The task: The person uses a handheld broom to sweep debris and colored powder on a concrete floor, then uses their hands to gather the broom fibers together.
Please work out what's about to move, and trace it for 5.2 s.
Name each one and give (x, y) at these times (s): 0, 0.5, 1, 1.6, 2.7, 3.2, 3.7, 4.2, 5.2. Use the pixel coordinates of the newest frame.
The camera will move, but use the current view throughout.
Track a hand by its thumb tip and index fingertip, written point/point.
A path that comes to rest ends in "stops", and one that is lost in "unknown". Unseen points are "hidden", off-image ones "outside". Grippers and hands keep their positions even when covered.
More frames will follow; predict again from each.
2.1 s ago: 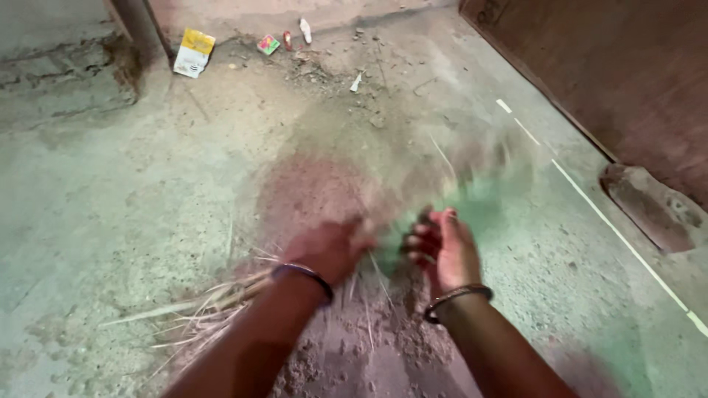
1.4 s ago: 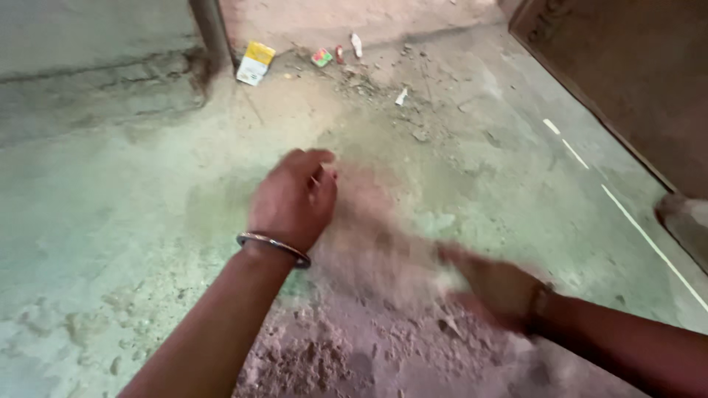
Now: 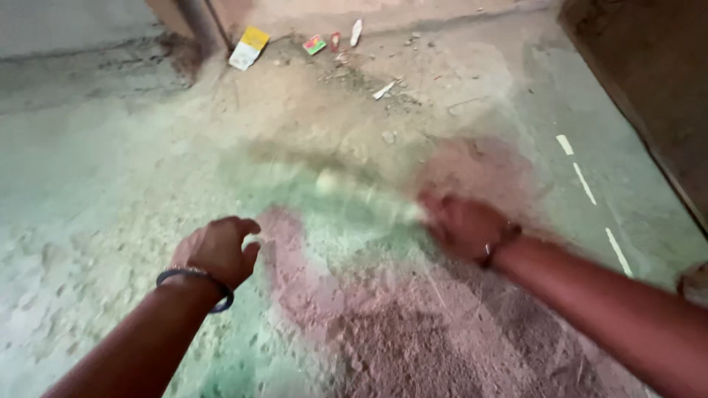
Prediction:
dried palm-leaf hand broom: (365, 199) (371, 241) (381, 206) (366, 257) (375, 213) (390, 193) (393, 175) (423, 208) (493, 156)
left hand: (256, 250)/(256, 234) (240, 245)/(244, 229) (265, 244)/(273, 227) (296, 250)/(300, 238) (281, 246)/(287, 232) (288, 247)/(292, 234) (286, 262)/(289, 251) (282, 253)/(288, 239) (276, 230)/(283, 219)
right hand: (424, 221)/(429, 201) (429, 255)/(413, 229) (439, 230)/(428, 200) (430, 262)/(409, 237) (451, 243)/(444, 219) (463, 230)/(459, 203) (430, 202)/(436, 199) (394, 194)/(383, 206) (502, 174)/(495, 191)

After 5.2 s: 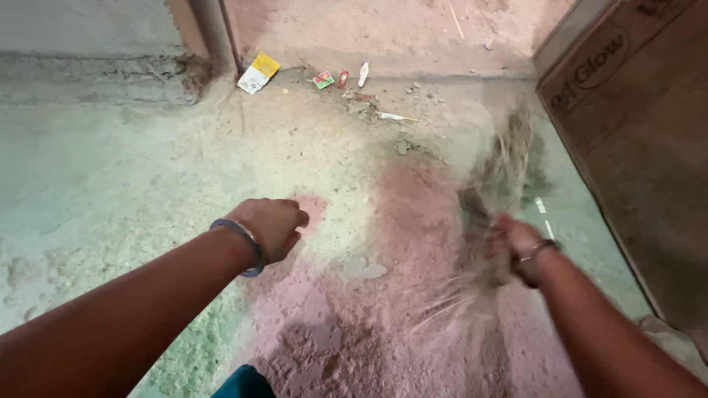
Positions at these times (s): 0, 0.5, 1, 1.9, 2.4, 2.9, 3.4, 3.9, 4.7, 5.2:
dried palm-leaf hand broom: (496, 199) (519, 182) (482, 138) (454, 129) (455, 144) (426, 134) (454, 134) (407, 208) (395, 154) (369, 166)
left hand: (293, 237)/(299, 227) (294, 230)/(301, 221) (301, 191)/(323, 166) (312, 178)/(318, 178) (303, 186)/(307, 180) (304, 165)/(302, 139) (325, 135)/(327, 137) (340, 125)/(342, 122) (304, 117)/(317, 111) (296, 102)/(310, 97)
right hand: (501, 217)/(493, 231) (527, 185)/(523, 197) (502, 152)/(499, 168) (475, 149)/(474, 168) (464, 166)/(464, 180) (426, 133)/(429, 144) (462, 154)/(459, 173) (460, 237)/(462, 222) (440, 177)/(452, 178) (412, 178)/(424, 177)

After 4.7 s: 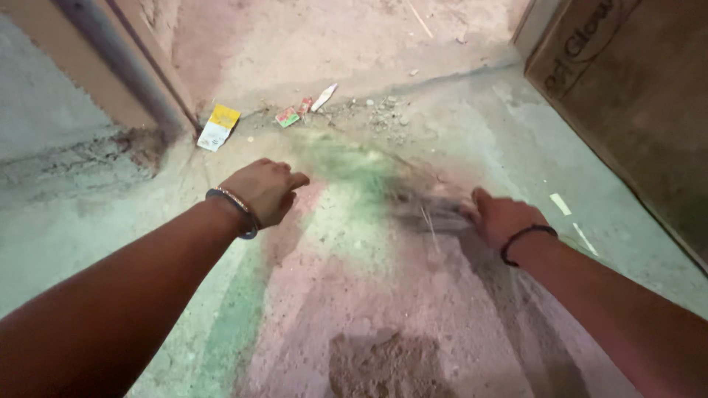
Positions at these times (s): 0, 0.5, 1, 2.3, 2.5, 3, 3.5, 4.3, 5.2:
dried palm-leaf hand broom: (404, 199) (377, 228) (324, 282) (391, 190) (388, 230) (405, 136) (364, 268) (357, 175) (482, 183)
left hand: (288, 200)/(302, 186) (274, 189)/(289, 176) (256, 191)/(272, 178) (295, 217)/(309, 200) (333, 245)/(338, 228) (393, 190)/(373, 158) (312, 261)/(319, 244) (336, 207)/(312, 187) (342, 185)/(333, 160)
right hand: (463, 214)/(478, 208) (430, 229)/(444, 220) (397, 260)/(384, 247) (426, 230)/(438, 215) (425, 249)/(436, 241) (431, 220)/(428, 210) (489, 93)/(476, 108) (386, 197)/(389, 191) (477, 194)/(484, 187)

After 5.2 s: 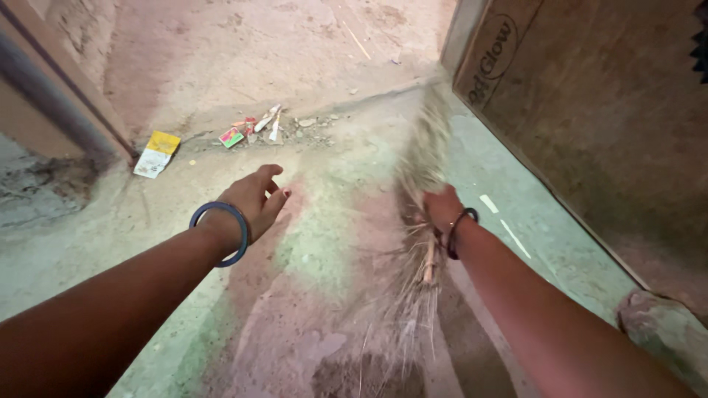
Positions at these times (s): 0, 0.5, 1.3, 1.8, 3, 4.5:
dried palm-leaf hand broom: (424, 188) (407, 206) (338, 198) (317, 210) (301, 246) (276, 228)
small red wrapper: (250, 125) (250, 125) (250, 125) (243, 109) (252, 129) (252, 129)
white tube: (267, 118) (267, 118) (267, 121) (251, 93) (250, 104) (250, 104)
thin white wrapper with yellow tip: (275, 127) (275, 127) (285, 112) (283, 120) stops
left hand: (284, 194)/(276, 171) (280, 195)/(273, 172) (251, 186)/(247, 154) (225, 178)/(220, 150) (200, 170)/(190, 140) (158, 145)/(153, 131)
right hand: (419, 198)/(427, 191) (414, 218)/(423, 207) (384, 217)/(384, 194) (362, 235)/(355, 211) (360, 275)/(336, 244) (297, 258)/(292, 225)

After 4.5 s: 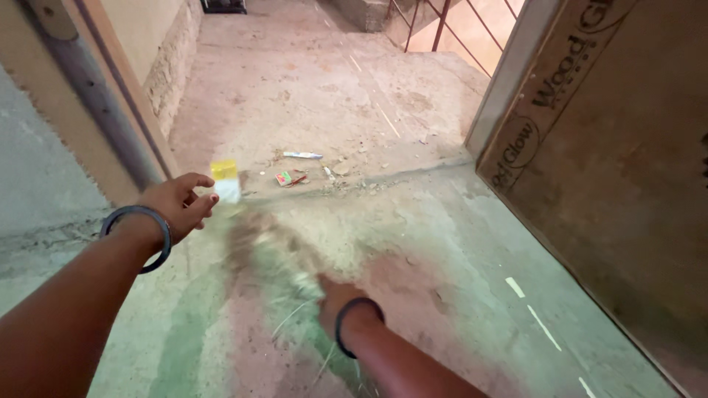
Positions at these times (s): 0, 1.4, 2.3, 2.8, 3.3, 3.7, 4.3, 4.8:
dried palm-leaf hand broom: (299, 276) (358, 204) stops
small coin: (262, 172) hidden hidden hidden hidden (249, 173) (277, 170) hidden
left hand: (214, 197)/(210, 184) (235, 244)/(241, 229) (241, 229)/(245, 218) (241, 240)/(246, 214) (235, 231)/(240, 213) (238, 215)/(243, 212) (292, 202)/(298, 198) (311, 226)/(312, 223)
right hand: (318, 308)/(316, 275) (293, 289)/(304, 248) (286, 217)/(287, 210) (249, 212)/(245, 200) (242, 206)/(240, 202) (267, 195)/(265, 195) (296, 191)/(294, 187) (329, 210)/(335, 207)

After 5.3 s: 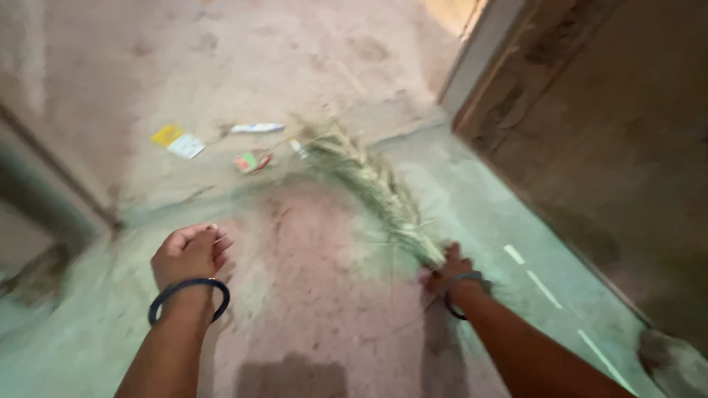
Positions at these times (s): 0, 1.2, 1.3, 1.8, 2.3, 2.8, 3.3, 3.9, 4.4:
dried palm-leaf hand broom: (393, 210) (296, 283) (306, 233) (297, 260) (299, 276) (353, 316) (379, 356) (424, 377) (406, 341)
left hand: (214, 237)/(215, 238) (107, 247)/(118, 249) (103, 247)/(115, 250) (80, 246)/(90, 257) (66, 274)/(77, 282) (213, 292)/(214, 300) (245, 285)/(240, 295) (263, 293)/(262, 302) (263, 291)/(257, 302)
right hand: (427, 288)/(444, 259) (347, 289)/(350, 281) (359, 262)/(364, 252) (348, 303)/(344, 264) (356, 349)/(347, 305) (446, 368)/(430, 331) (497, 373)/(486, 344) (531, 380)/(513, 352) (513, 360)/(502, 330)

